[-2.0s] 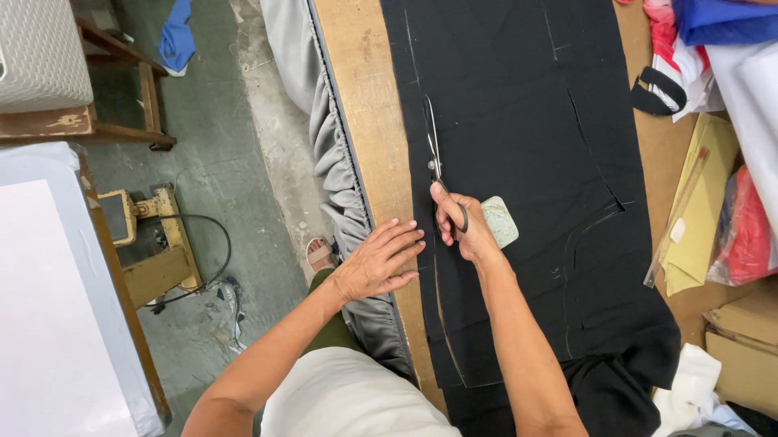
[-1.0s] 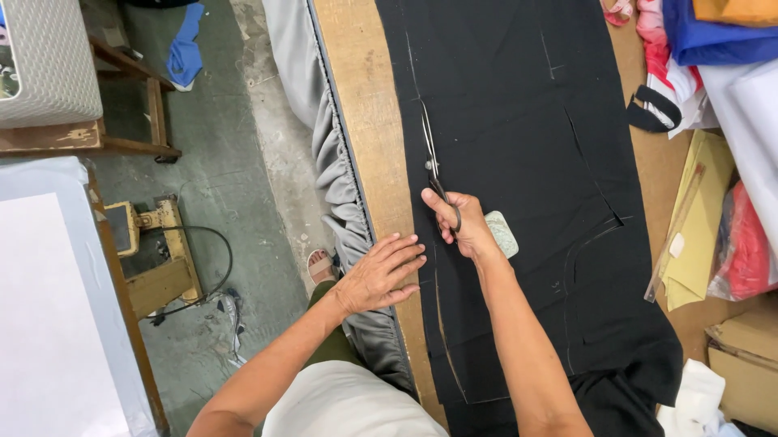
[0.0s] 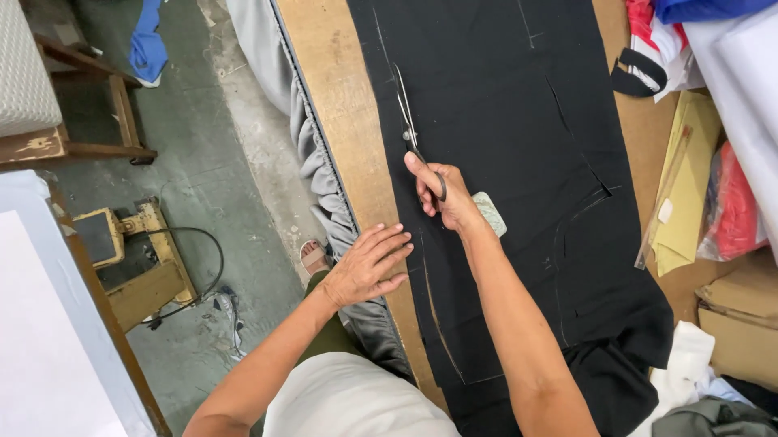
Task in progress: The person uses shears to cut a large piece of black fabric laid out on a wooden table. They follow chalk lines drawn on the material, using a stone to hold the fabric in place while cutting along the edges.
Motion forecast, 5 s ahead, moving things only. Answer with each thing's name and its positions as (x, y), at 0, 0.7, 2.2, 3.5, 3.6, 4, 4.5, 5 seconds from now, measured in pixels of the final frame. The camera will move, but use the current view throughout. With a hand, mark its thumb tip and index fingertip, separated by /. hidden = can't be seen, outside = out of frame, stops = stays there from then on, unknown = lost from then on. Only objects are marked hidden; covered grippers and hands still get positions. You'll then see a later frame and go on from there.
metal shears with black handles: (410, 136) (411, 150) (536, 339) (420, 183) (423, 185) (417, 163) (417, 182) (454, 182)
left hand: (408, 275)/(416, 246) (405, 274)/(412, 247) (408, 278)/(392, 231) (376, 127)/(385, 105) (376, 127)/(384, 106) (376, 124)/(384, 103) (376, 126)/(387, 104) (398, 123)/(403, 59)
right hand: (406, 156)/(418, 190) (408, 169)/(418, 204) (512, 360)/(504, 376) (421, 211)/(430, 232) (425, 214)/(434, 234) (421, 189)/(429, 211) (410, 216)/(423, 232) (425, 201)/(438, 223)

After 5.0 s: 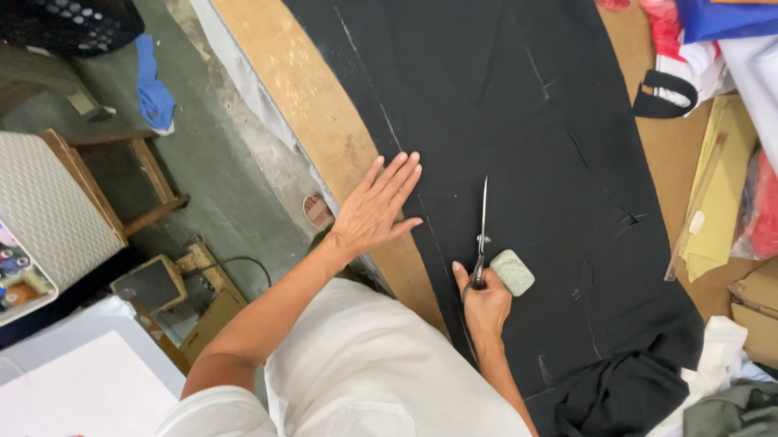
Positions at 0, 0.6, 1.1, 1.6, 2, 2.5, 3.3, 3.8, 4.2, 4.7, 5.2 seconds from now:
white tailor's chalk: (697, 222) (697, 222) (697, 222) (697, 222) (716, 235) (612, 305) (435, 236) (424, 176) (421, 169) (425, 166) (506, 259)
left hand: (425, 221)/(423, 166) (426, 219)/(426, 166) (434, 222)/(439, 179) (409, 224)/(409, 204) (411, 214)/(410, 203) (412, 212)/(414, 198) (361, 156)/(380, 150) (372, 185)/(398, 175) (371, 186)/(394, 174) (372, 187)/(388, 175) (372, 189)/(405, 174)
right hand: (457, 266)/(472, 284) (447, 292)/(467, 273) (586, 291)/(592, 290) (692, 219)/(697, 215) (722, 231)/(721, 229) (614, 304)/(617, 310) (437, 238)/(438, 240) (423, 179)/(427, 179) (420, 171)/(423, 171) (422, 166)/(428, 173) (515, 267)/(507, 267)

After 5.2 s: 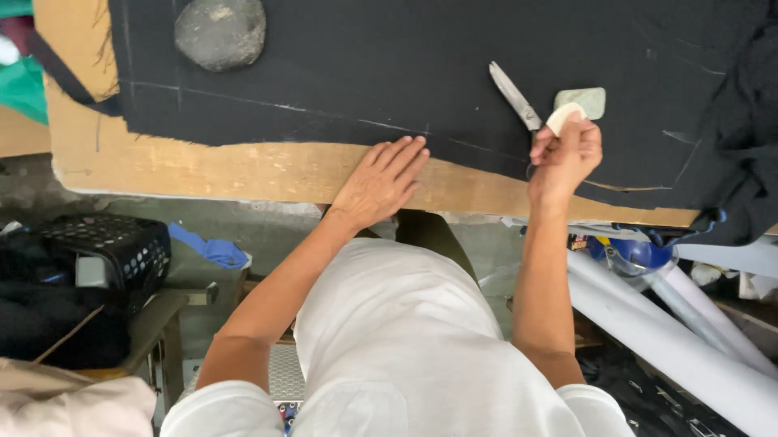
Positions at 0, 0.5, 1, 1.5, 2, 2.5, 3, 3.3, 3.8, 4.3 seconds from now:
metal shears with black handles: (530, 119) (530, 119) (530, 119) (534, 123) (525, 123) (508, 155) (491, 146) (488, 143) stops
white tailor's chalk: (564, 118) (656, 106) (668, 1) outside stops
left hand: (419, 183)/(429, 152) (412, 163)/(402, 137) (486, 214)/(473, 201) (480, 165)/(451, 155) (452, 165)/(447, 154) stops
right hand: (578, 115)/(570, 121) (667, 103)/(666, 99) (687, 6)/outside (548, 174)/(555, 157) (557, 172)/(559, 156) (545, 166)/(558, 168) (528, 161)/(544, 161) (525, 163)/(541, 159) (521, 156)/(538, 155) (518, 168)/(539, 159)

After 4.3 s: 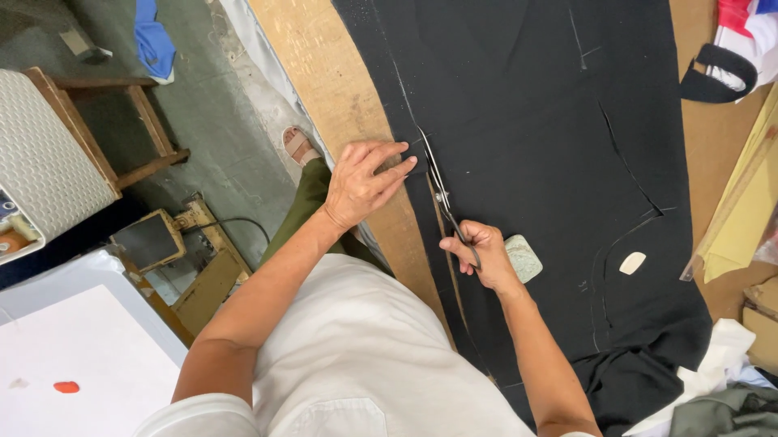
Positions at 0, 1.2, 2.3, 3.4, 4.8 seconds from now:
metal shears with black handles: (442, 197) (434, 166) (425, 142) (414, 108) (393, 59)
left hand: (403, 172)/(416, 162) (402, 172)/(413, 160) (400, 170)/(410, 159) (399, 167)/(406, 158) outside
right hand: (440, 241)/(459, 254) (435, 203)/(450, 224) (427, 175)/(442, 203) (409, 147)/(433, 172) (389, 93)/(419, 121)

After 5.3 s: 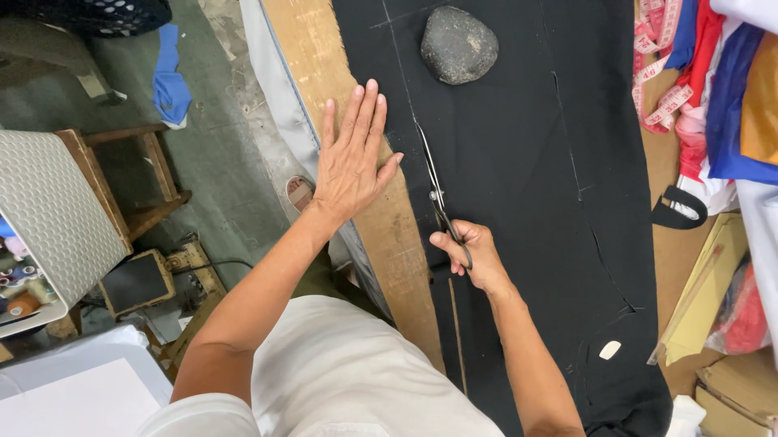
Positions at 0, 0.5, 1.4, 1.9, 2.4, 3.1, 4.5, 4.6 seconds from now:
metal shears with black handles: (436, 195) (433, 180) (429, 174) (427, 152) (425, 137) (425, 137) (415, 96) (415, 96)
left hand: (404, 148)/(384, 96) (401, 153)/(395, 100) (402, 152)/(395, 100) (402, 150)/(396, 97) (402, 149)/(396, 95) (382, 65)/(370, 7) (379, 65)/(362, 4) (379, 65)/(362, 4)
right hand: (430, 235)/(460, 252) (432, 212)/(444, 238) (425, 213)/(442, 233) (424, 186)/(441, 214) (424, 169)/(438, 200) (424, 171)/(440, 199) (414, 131)/(431, 162) (411, 136)/(432, 162)

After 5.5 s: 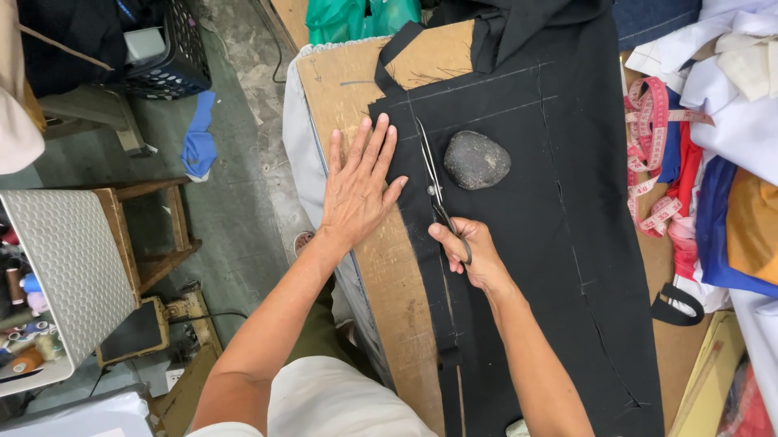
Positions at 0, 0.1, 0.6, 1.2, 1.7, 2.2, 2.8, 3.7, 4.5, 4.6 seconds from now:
metal shears with black handles: (434, 191) (434, 190) (434, 179) (432, 170) (428, 168) (427, 158) (446, 240) (465, 392) (453, 324) (452, 323)
right hand: (430, 224)/(450, 251) (431, 221)/(450, 250) (433, 209)/(451, 238) (432, 198)/(451, 232) (424, 202)/(447, 230) (424, 188)/(443, 218) (436, 280)/(456, 301) (433, 419)/(440, 425) (415, 318)/(430, 341) (416, 318)/(422, 354)

